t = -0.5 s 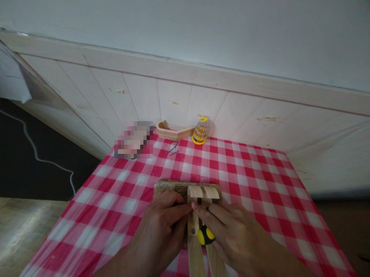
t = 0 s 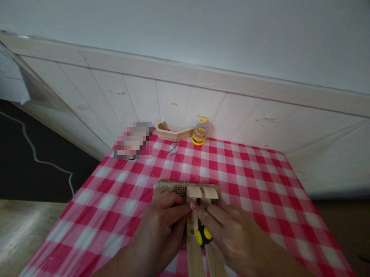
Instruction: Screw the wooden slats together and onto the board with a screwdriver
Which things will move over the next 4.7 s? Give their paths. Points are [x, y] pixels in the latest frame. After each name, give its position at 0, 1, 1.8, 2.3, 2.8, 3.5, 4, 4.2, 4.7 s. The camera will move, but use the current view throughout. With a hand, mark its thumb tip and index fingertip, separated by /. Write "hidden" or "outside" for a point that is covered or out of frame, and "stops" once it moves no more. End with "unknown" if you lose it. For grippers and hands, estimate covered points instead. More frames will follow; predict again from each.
yellow and black screwdriver: [203, 235] [232, 230] [232, 225] [214, 221] [202, 227] [205, 230] [202, 234] [201, 234] [199, 232]
left hand: [185, 208]/[195, 218] [183, 206]/[196, 203] [186, 209]/[196, 202] [187, 208]/[198, 206] [186, 209]/[196, 204] stops
right hand: [205, 222]/[188, 207] [237, 223]/[211, 208] [229, 227]/[204, 218] [220, 225]/[198, 215] [212, 226]/[189, 208] [203, 226]/[192, 210] [199, 225]/[189, 209] [203, 227]/[191, 212] [201, 224]/[188, 216]

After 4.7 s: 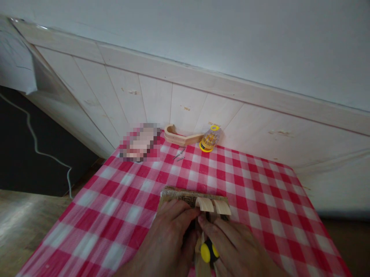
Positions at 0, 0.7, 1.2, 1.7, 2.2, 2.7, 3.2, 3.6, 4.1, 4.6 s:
yellow and black screwdriver: [209, 251] [209, 251] [209, 250] [208, 250] [226, 270] [225, 253] [223, 249] [245, 215] [239, 203] [238, 195]
left hand: [195, 224]/[207, 217] [195, 224]/[207, 217] [195, 225]/[206, 219] [195, 226]/[206, 220] [194, 226]/[206, 219] [190, 228]/[204, 215] [192, 229]/[207, 217] [179, 229]/[194, 202] [180, 256]/[193, 196] [180, 264]/[193, 202]
right hand: [212, 242]/[197, 231] [211, 241]/[194, 220] [214, 241]/[195, 218] [219, 237]/[198, 220] [233, 245]/[207, 226] [232, 249]/[209, 238] [228, 255]/[208, 242] [235, 216]/[237, 222] [232, 207]/[229, 209] [222, 201]/[229, 208]

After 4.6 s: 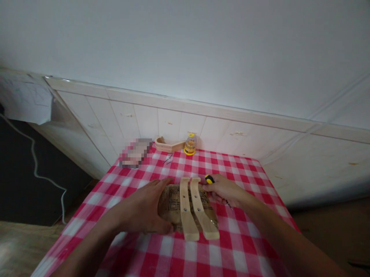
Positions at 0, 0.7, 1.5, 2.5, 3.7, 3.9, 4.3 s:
yellow and black screwdriver: [211, 181] [209, 175] [208, 159] [203, 227] [203, 232] stops
left hand: [168, 225]/[177, 187] [162, 230]/[177, 185] [190, 154]/[192, 154] [176, 196]/[176, 198] [178, 203]/[183, 205] stops
right hand: [201, 188]/[206, 191] [203, 180]/[203, 182] [199, 161]/[196, 162] [202, 224]/[185, 214] [206, 228]/[185, 208] [205, 228]/[185, 207] [210, 229]/[189, 207]

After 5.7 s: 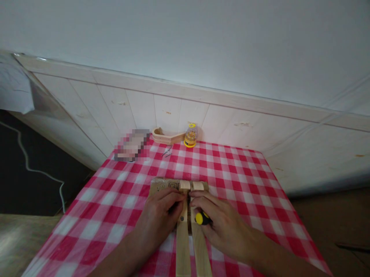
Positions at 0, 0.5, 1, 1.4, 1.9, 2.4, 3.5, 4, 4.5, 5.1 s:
yellow and black screwdriver: [202, 219] [196, 219] [193, 216] [191, 214] [191, 214] [190, 214] [187, 214] [187, 215] [201, 218] [203, 212]
left hand: [181, 197]/[187, 201] [176, 198]/[188, 197] [176, 198]/[187, 192] [175, 198]/[185, 191] [175, 200]/[186, 192] [178, 199]/[190, 193] [179, 199]/[188, 198] [179, 199]/[188, 197] [177, 199]/[187, 196] [176, 199]/[184, 194]
right hand: [207, 221]/[188, 209] [200, 214]/[185, 203] [200, 212]/[183, 198] [196, 207]/[181, 198] [196, 206]/[181, 201] [196, 205]/[181, 200] [196, 204]/[179, 198] [190, 205]/[177, 202] [207, 209]/[188, 195] [203, 209]/[188, 200]

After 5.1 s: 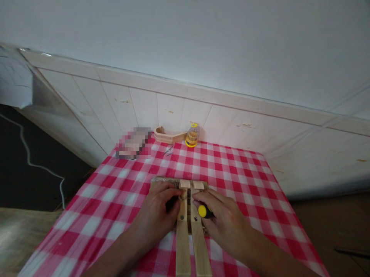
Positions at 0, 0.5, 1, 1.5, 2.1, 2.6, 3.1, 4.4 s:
yellow and black screwdriver: [204, 212] [190, 211] [193, 214] [193, 215] [195, 216] [229, 209] [203, 213] [191, 212]
right hand: [204, 209]/[189, 199] [195, 210]/[183, 205] [198, 211]/[183, 205] [197, 213]/[181, 200] [199, 214]/[181, 199] [214, 200]/[204, 195] [201, 210]/[186, 199] [195, 205]/[181, 197]

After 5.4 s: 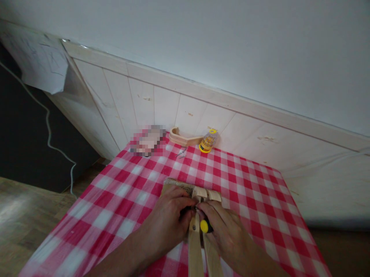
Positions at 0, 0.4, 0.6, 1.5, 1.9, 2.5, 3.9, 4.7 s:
yellow and black screwdriver: [206, 225] [206, 229] [205, 227] [199, 224] [201, 224] [203, 225] [258, 218] [225, 203]
right hand: [211, 218]/[197, 207] [212, 221]/[198, 207] [210, 217]/[197, 208] [214, 220]/[195, 203] [216, 220]/[196, 204] [216, 221]/[196, 206] [243, 218]/[235, 211] [216, 203]/[215, 186]

